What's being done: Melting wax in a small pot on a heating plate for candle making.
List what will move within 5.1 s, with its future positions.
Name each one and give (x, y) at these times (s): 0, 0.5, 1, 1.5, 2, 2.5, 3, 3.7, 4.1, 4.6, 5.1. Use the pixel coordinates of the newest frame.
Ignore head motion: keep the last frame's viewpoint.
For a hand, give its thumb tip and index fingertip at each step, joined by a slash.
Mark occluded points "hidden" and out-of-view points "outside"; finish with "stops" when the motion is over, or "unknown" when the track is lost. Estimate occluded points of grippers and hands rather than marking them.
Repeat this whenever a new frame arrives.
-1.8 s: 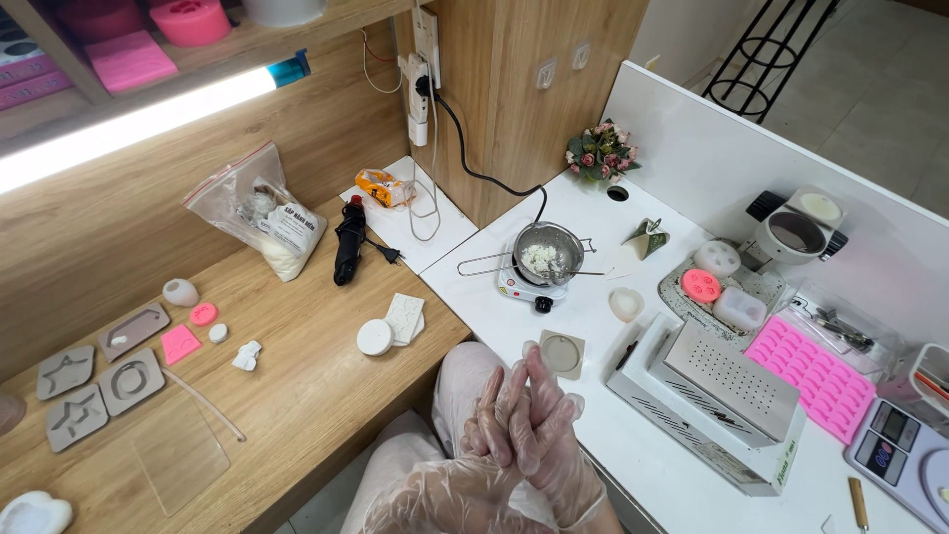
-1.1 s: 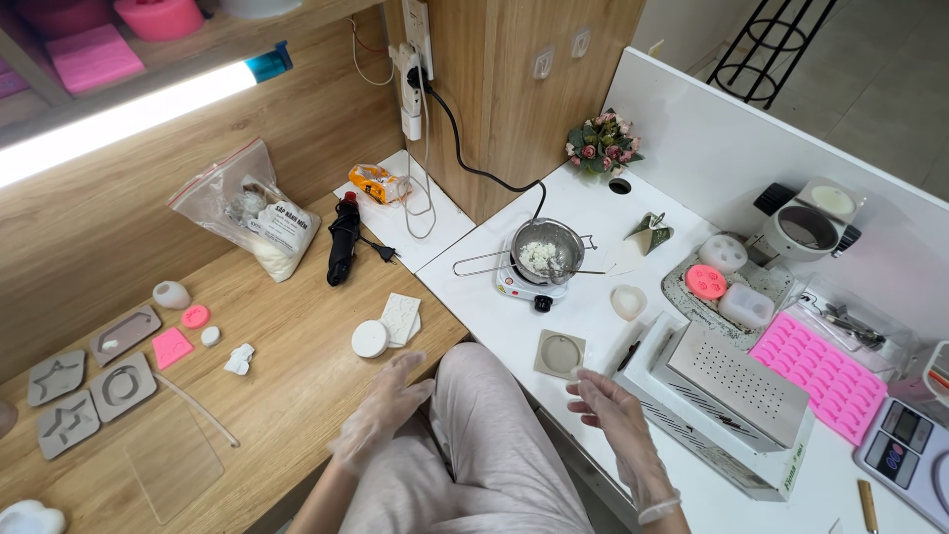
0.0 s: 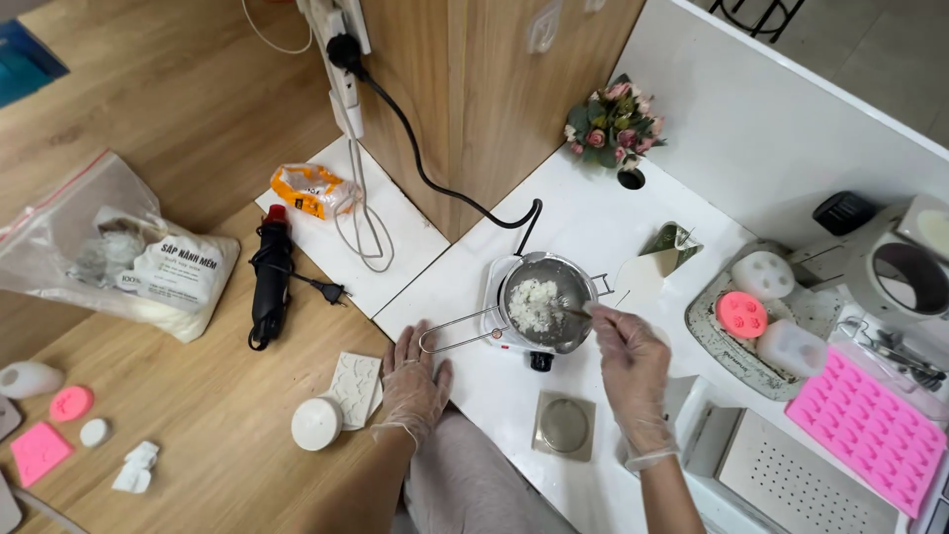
thin gold stirring spoon: (577, 313) (573, 316) (560, 324) (556, 325) (564, 322) (591, 325) (565, 323) (559, 323) (580, 323) (583, 310) (583, 297)
left hand: (451, 365)/(435, 334) (454, 363)/(439, 331) (454, 366)/(440, 339) (454, 366)/(440, 332) (453, 364)/(439, 331) (456, 365)/(441, 331) (455, 364)/(441, 330) (455, 364)/(443, 330) (428, 350)/(422, 330) (486, 359)/(475, 319) (453, 341)/(434, 287)
right hand: (599, 318)/(595, 305) (598, 329)/(589, 318) (594, 333)/(586, 321) (587, 333)/(580, 321) (594, 334)/(588, 320) (621, 326)/(614, 324) (594, 333)/(588, 321) (591, 334)/(585, 323) (588, 340)/(583, 337) (598, 322)/(586, 318) (596, 308)/(586, 301)

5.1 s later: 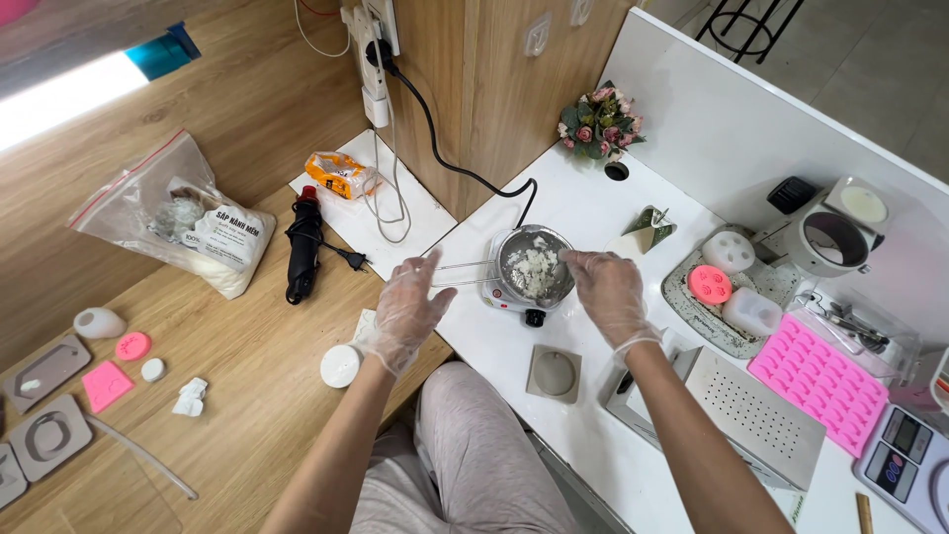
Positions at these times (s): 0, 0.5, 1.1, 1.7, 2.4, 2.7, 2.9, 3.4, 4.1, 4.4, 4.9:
thin gold stirring spoon: (559, 261) (552, 270) (558, 261) (567, 269) (544, 288) (566, 271) (546, 274) (570, 277) (573, 261) (552, 275) (559, 266)
left hand: (451, 292)/(437, 250) (408, 413)/(420, 369) (410, 413)/(418, 368) (404, 430)/(420, 369) (400, 416)/(420, 374) stops
right hand: (570, 270)/(562, 265) (566, 281)/(560, 272) (571, 266)/(560, 260) (577, 274)/(568, 268) (556, 291)/(551, 282) (579, 276)/(572, 266) (568, 282)/(561, 271) (580, 278)/(573, 272) (580, 268)/(576, 264) (571, 278)/(563, 268) (569, 272)/(561, 260)

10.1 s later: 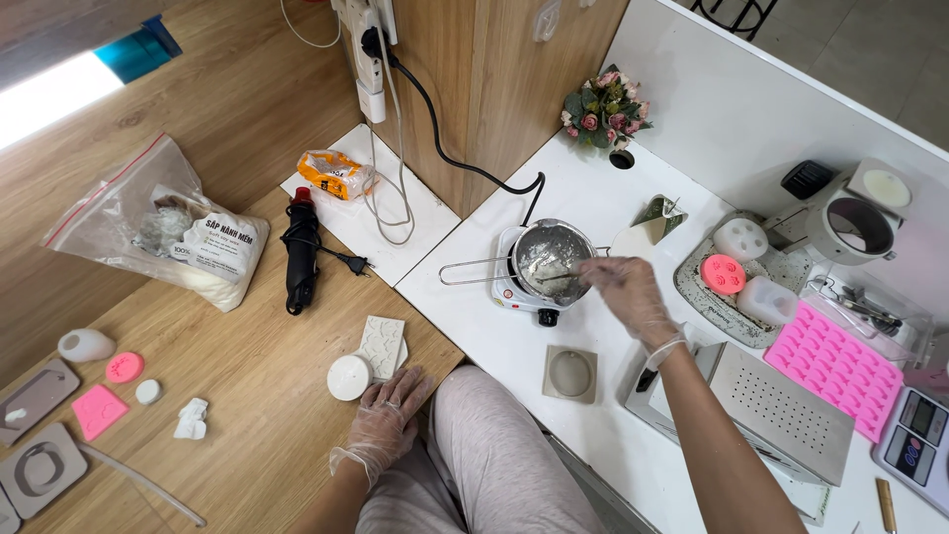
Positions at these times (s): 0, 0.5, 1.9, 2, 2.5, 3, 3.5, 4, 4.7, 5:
thin gold stirring spoon: (564, 276) (560, 272) (570, 262) (580, 262) (567, 257) (561, 257) (550, 259) (552, 252) (577, 264) (583, 264)
right hand: (585, 273)/(580, 265) (581, 279)/(576, 267) (586, 270)/(581, 263) (596, 271)/(590, 258) (583, 265)/(573, 256) (579, 260)/(569, 252) (575, 264)/(560, 257) (578, 254)/(563, 250) (597, 270)/(585, 267) (600, 272)/(589, 269)

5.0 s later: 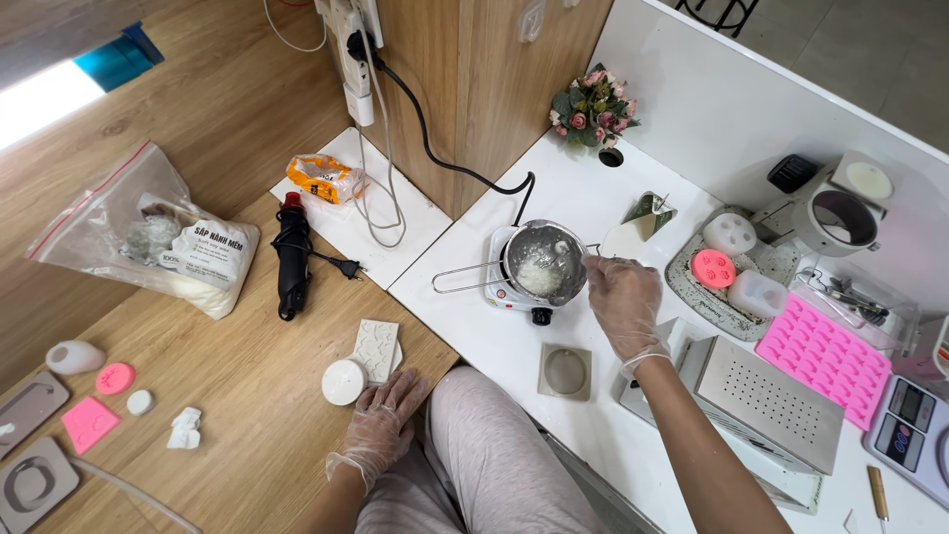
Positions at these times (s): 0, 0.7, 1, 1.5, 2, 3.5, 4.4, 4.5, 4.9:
thin gold stirring spoon: (577, 264) (553, 273) (561, 283) (575, 257) (562, 270) (564, 286) stops
left hand: (407, 427)/(424, 381) (407, 427)/(424, 382) (407, 427)/(424, 382) (407, 427)/(424, 381) (407, 427)/(424, 381) (460, 354)/(476, 320) (406, 423)/(421, 378) (405, 424)/(423, 379) (573, 329)/(569, 286)
right hand: (592, 273)/(581, 270) (578, 280)/(569, 278) (580, 287)/(572, 285) (589, 269)/(582, 256) (578, 278)/(568, 270) (355, 174)/(350, 184) (562, 427)/(574, 403) (560, 433)/(571, 403) (550, 435)/(563, 403)

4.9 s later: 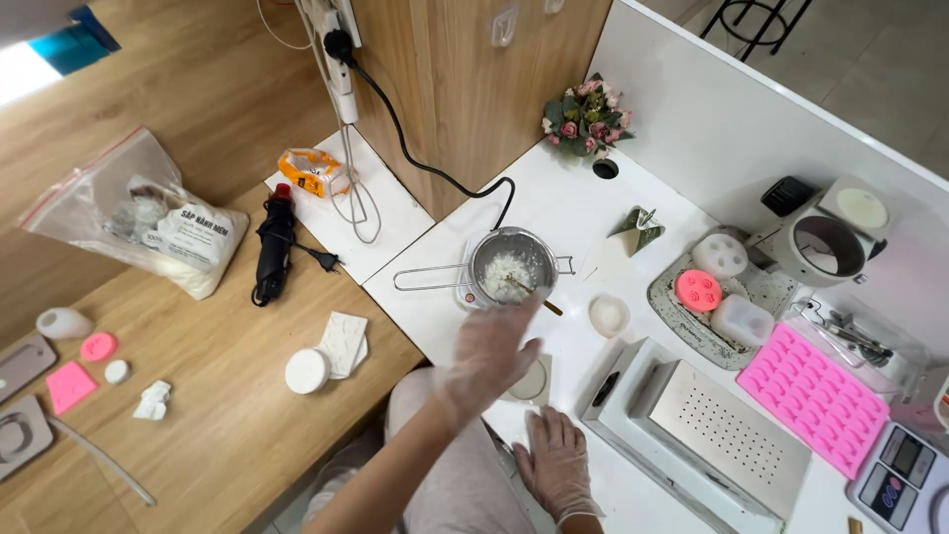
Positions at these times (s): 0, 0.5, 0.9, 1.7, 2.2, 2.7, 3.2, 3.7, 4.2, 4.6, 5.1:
thin gold stirring spoon: (540, 298) (486, 273) (507, 255) (514, 257) (508, 258) (504, 259) (514, 261) (524, 263) (535, 264) (520, 267) (511, 270)
left hand: (534, 340)/(534, 295) (479, 277)/(484, 264) (498, 246)/(510, 236) (496, 245)/(512, 247) (492, 249)/(505, 247) (492, 264)/(511, 254) (506, 279)/(522, 269) (423, 330)/(420, 306) (423, 368)/(416, 332) (446, 364)/(412, 324) (456, 366)/(413, 323)
right hand: (516, 444)/(535, 412) (516, 444)/(534, 411) (515, 443)/(533, 412) (516, 441)/(533, 410) (515, 441)/(533, 410) (537, 401)/(547, 385) (518, 281)/(520, 271) (491, 319)/(486, 293) (544, 256)/(541, 251) (529, 257)/(525, 255) (527, 255)/(521, 253)

